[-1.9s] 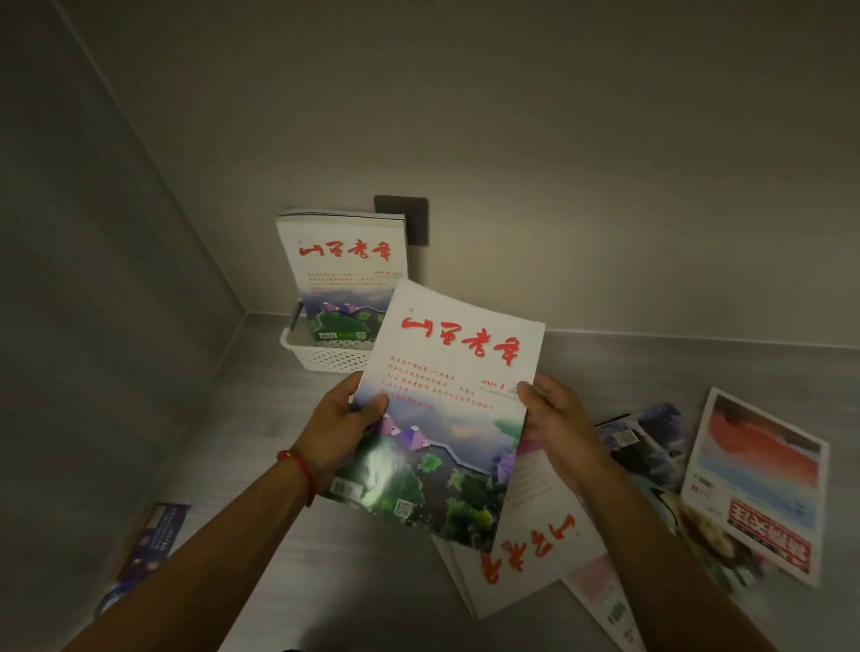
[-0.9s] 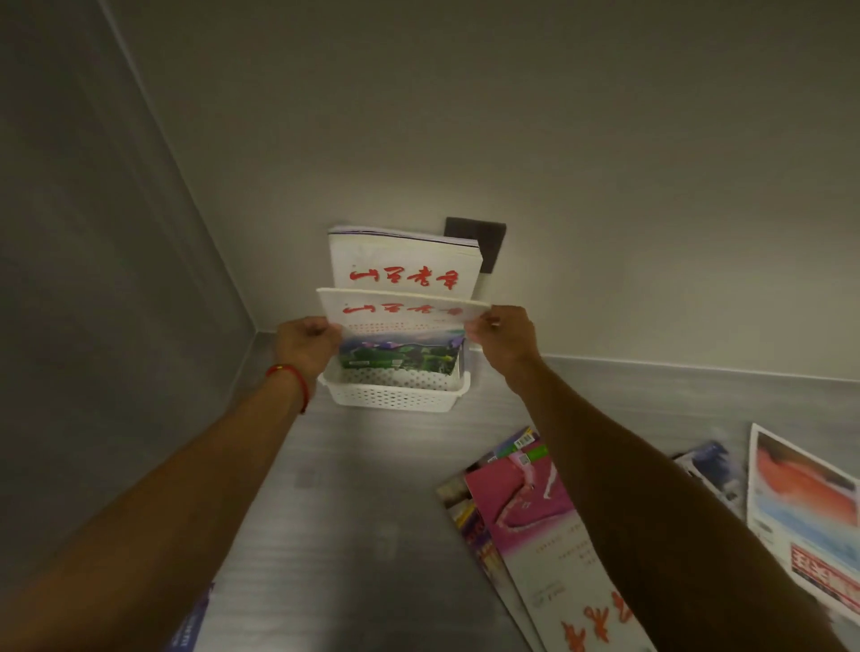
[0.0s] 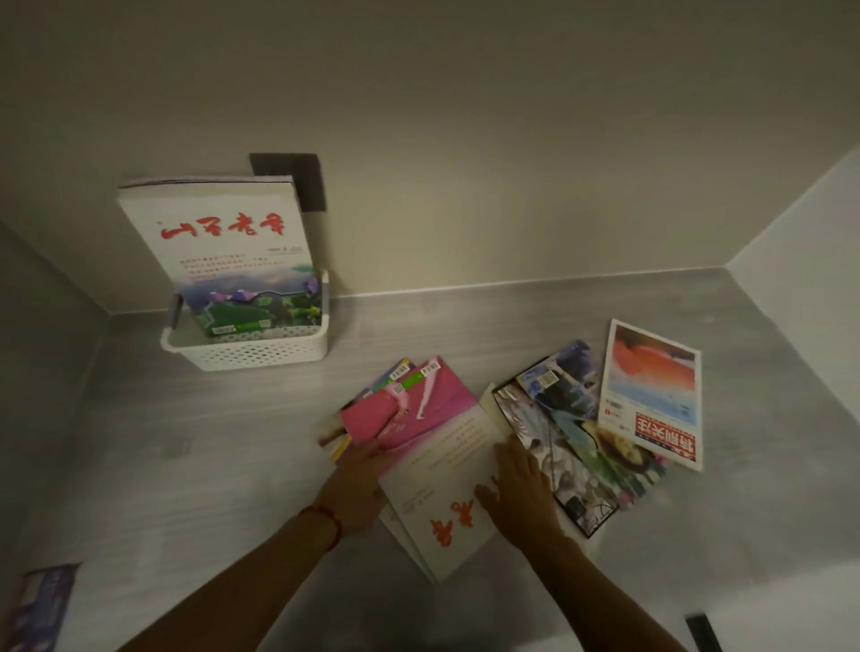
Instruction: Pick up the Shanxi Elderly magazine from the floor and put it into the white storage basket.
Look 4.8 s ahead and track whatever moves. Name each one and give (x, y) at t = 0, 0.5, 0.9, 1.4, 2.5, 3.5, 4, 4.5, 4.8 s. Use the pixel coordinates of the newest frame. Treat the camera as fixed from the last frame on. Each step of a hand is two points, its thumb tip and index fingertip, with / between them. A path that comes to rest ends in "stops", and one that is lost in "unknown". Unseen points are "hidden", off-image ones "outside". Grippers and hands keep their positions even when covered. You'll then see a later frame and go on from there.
Shanxi Elderly magazine with pink cover: (430, 460) (410, 477) (432, 453) (335, 387) (235, 267) stops
Shanxi Elderly magazine with purple bridge cover: (336, 433) (336, 433) (336, 433) (336, 433) (336, 433) (404, 466) (416, 468) (422, 456) (371, 413)
left hand: (384, 485)/(405, 450) (380, 492)/(402, 441) (419, 410)/(426, 387) (284, 375)/(297, 360) (156, 282)/(162, 276) (252, 379)/(262, 346) (383, 472)/(398, 445) (389, 409)/(396, 403) (323, 393)/(334, 388)
right hand: (477, 488)/(498, 447) (477, 468)/(472, 445) (478, 388)/(472, 366) (399, 379)/(397, 368) (290, 251)/(285, 260) (435, 427)/(446, 418) (458, 451)/(459, 426) (469, 360)/(461, 334) (447, 391)/(437, 391)

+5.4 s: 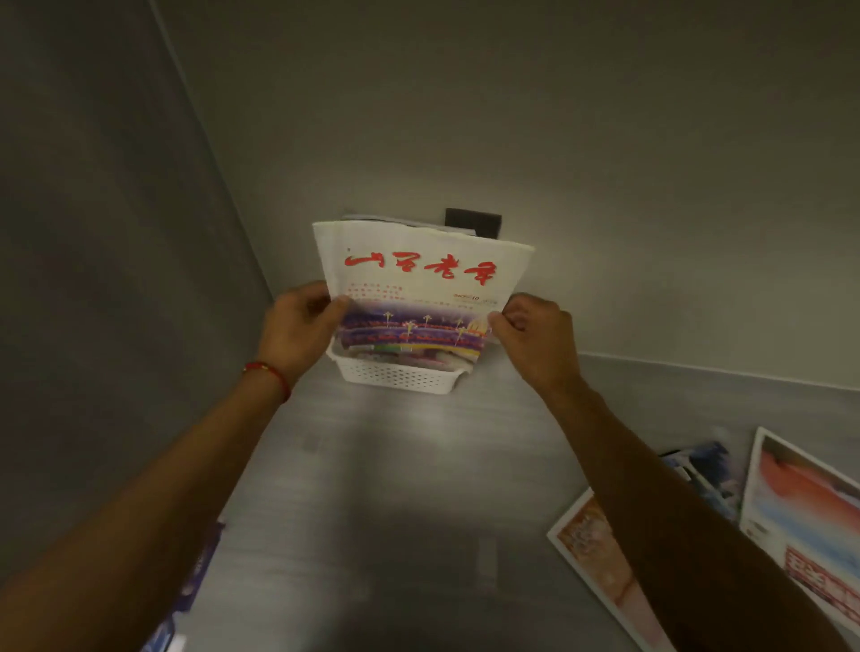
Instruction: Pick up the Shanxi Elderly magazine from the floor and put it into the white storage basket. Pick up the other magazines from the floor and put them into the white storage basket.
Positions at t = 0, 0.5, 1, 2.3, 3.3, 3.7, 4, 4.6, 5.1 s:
Shanxi Elderly magazine with purple bridge cover: (417, 296) (407, 311) (410, 273) stops
gray magazine with woman in white: (685, 555) (685, 555) (685, 555) (598, 609) (497, 484) (410, 307) (406, 301) (391, 317) (390, 306)
left hand: (348, 296)/(355, 295) (347, 308)/(355, 306) (374, 351)/(374, 328) (574, 560)/(567, 516) (461, 434)/(465, 429) (361, 294)/(367, 288) (358, 290)/(363, 285) (347, 301)/(341, 292) (452, 436)/(459, 405)
right hand: (494, 314)/(499, 319) (465, 317)/(457, 326) (507, 421)/(504, 402) outside/(622, 645) (542, 541)/(533, 521) (465, 330)/(467, 332) (449, 307)/(450, 307) (430, 331)/(428, 300) (575, 469)/(565, 451)

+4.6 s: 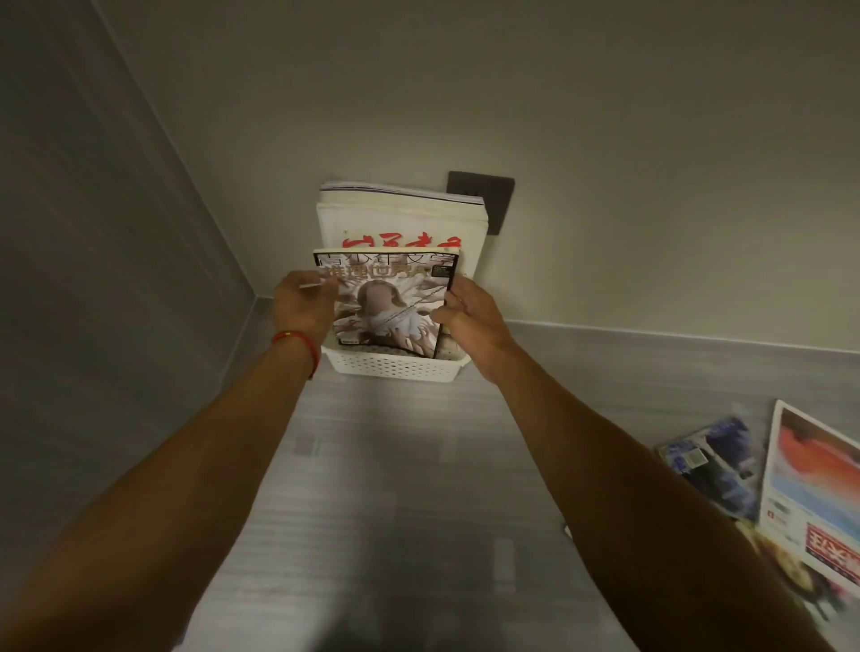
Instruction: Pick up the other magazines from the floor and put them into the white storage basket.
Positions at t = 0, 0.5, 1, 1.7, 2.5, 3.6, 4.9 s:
Special Focus magazine with red and blue cover: (817, 495) (817, 495) (832, 500) (853, 489) (499, 457) (393, 297) (403, 320)
colorful English magazine with woman in blue: (736, 497) (736, 497) (736, 497) (736, 497) (736, 497) (736, 497) (747, 513)
left hand: (334, 286)/(326, 277) (463, 437)/(469, 402) (664, 580)/(678, 536) (692, 528)/(703, 481) (475, 414)/(481, 400) (344, 287)/(349, 272) (649, 591)/(650, 541)
right hand: (433, 319)/(429, 283) (598, 464)/(587, 445) (840, 572)/outside outside (569, 442)/(555, 407) (460, 300)/(451, 311) (837, 574)/(853, 567)

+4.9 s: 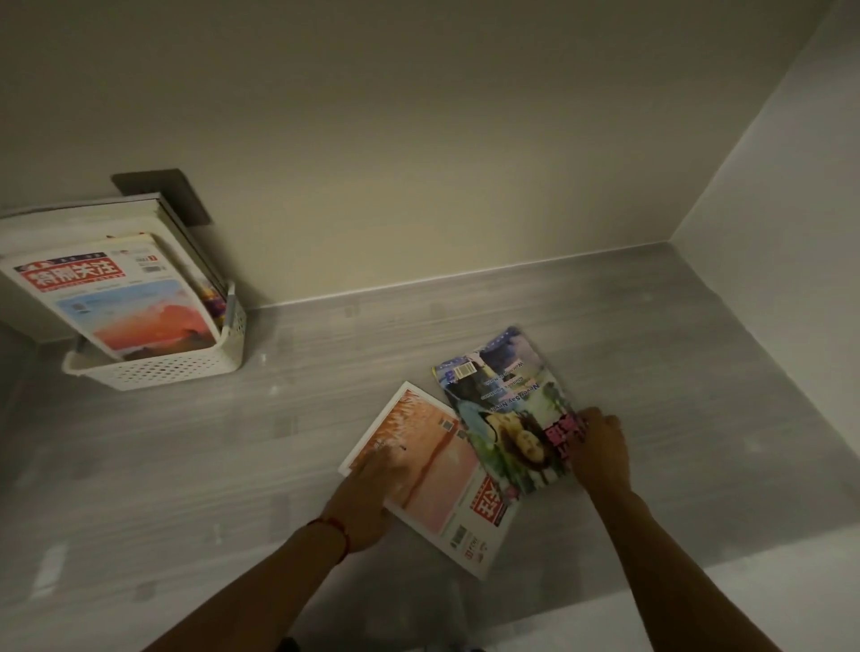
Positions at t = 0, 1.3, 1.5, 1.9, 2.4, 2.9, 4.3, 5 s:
colorful English magazine with woman in blue: (513, 409) (44, 325) (0, 277) (72, 319) (79, 316) (79, 316) (79, 316) hidden
Special Focus magazine with peach cover: (437, 473) (437, 473) (437, 473) (437, 473) (437, 473) (461, 476) (121, 297) (170, 308)
left hand: (404, 497)/(410, 456) outside outside (28, 326)/(35, 317) (128, 430)/(125, 379) (292, 519)/(315, 466) outside/(2, 297) (78, 336)/(76, 319)
right hand: (567, 435)/(580, 425) (162, 305)/(172, 317) (132, 267)/(144, 278) (174, 300)/(181, 305) (336, 383)/(319, 368) (449, 487)/(485, 441) (131, 283)/(138, 285) (181, 304)/(199, 291)

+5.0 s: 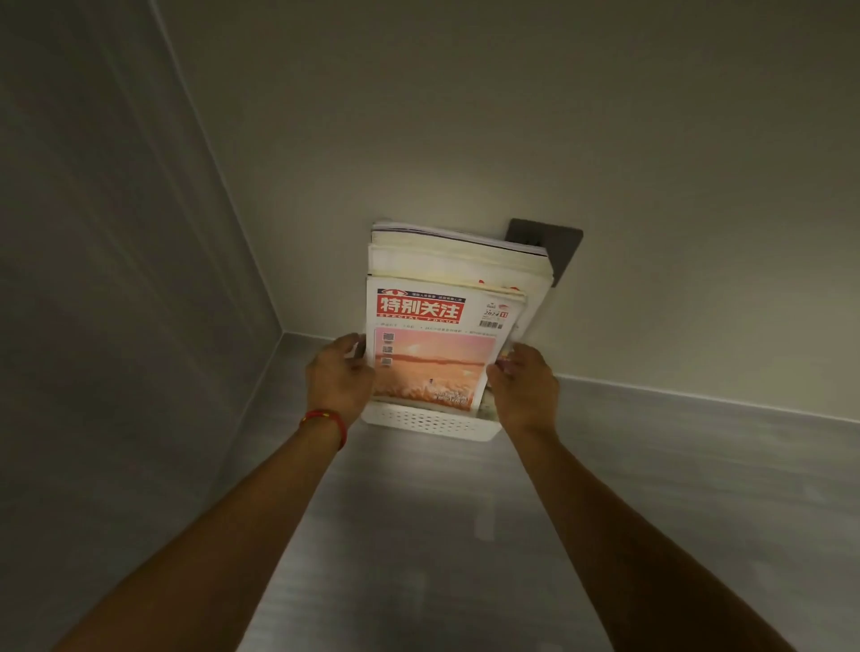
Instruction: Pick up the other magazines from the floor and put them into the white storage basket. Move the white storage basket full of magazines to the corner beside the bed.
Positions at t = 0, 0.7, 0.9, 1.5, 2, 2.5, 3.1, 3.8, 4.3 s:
Special Focus magazine with peach cover: (437, 347) (436, 343) (431, 361) (347, 523) outside outside outside outside outside
white storage basket: (430, 421) (434, 425) (438, 445) (401, 609) outside outside outside outside outside
left hand: (377, 365)/(374, 344) (406, 366)/(401, 337) (402, 388)/(392, 359) (323, 590)/(276, 553) outside outside outside outside outside
right hand: (488, 364)/(504, 353) (463, 371)/(494, 336) (462, 386)/(488, 348) (401, 531)/(405, 462) outside/(234, 597) outside/(140, 596) (189, 548)/(192, 569) outside outside

